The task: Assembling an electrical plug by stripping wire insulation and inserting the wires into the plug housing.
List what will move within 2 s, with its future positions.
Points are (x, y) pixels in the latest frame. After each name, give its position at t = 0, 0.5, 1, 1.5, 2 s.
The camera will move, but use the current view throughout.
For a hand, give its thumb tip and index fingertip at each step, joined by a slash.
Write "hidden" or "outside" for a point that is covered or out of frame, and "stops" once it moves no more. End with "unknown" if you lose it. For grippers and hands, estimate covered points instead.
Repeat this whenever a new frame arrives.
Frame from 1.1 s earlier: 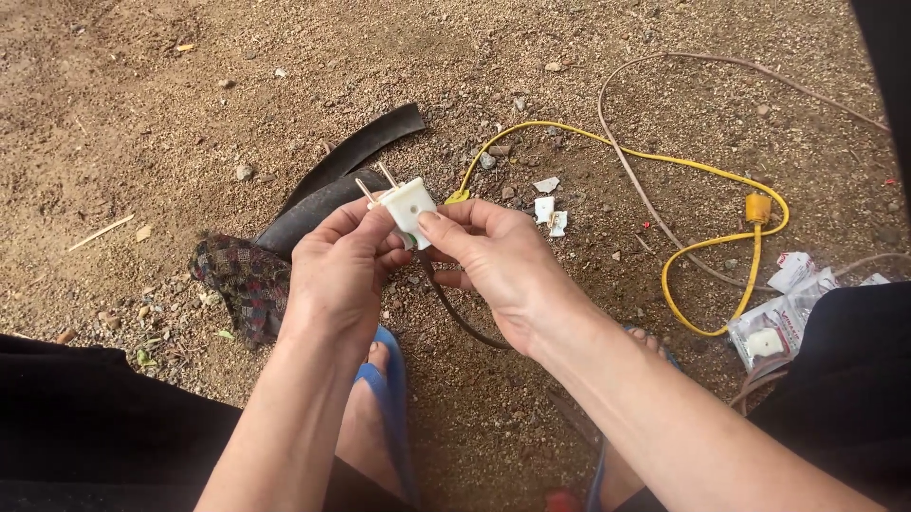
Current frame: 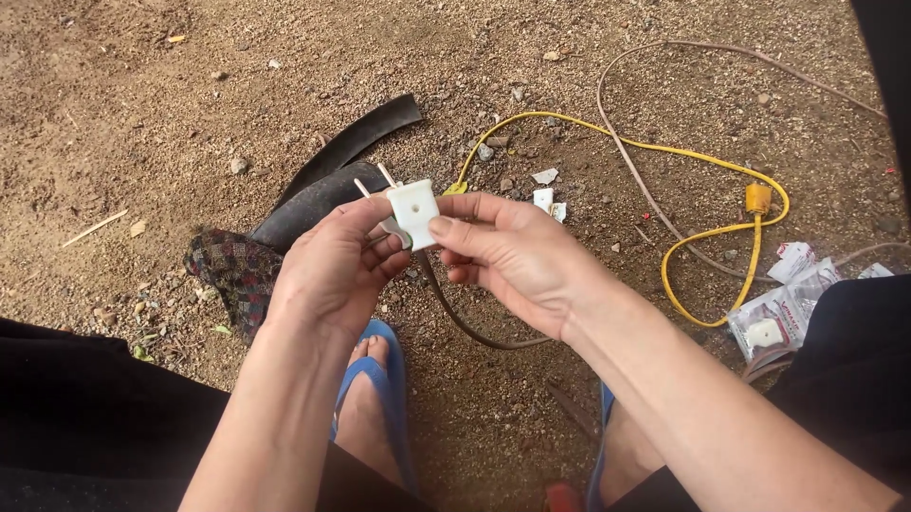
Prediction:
white two-pin plug body: (390, 208) (393, 210) (398, 224) (404, 235) (409, 203)
white plug cover: (414, 212) (413, 230) (407, 240) (411, 249) (419, 214)
brown electrical cable: (458, 321) (461, 323) (468, 332) (471, 341) (470, 307)
left hand: (391, 203)/(388, 204) (398, 204)/(392, 204) (396, 214)/(390, 223) (393, 231)/(394, 239) (429, 213)/(407, 200)
right hand: (436, 221)/(431, 210) (438, 244)/(433, 215) (423, 250)/(422, 224) (435, 258)/(429, 235) (437, 229)/(440, 209)

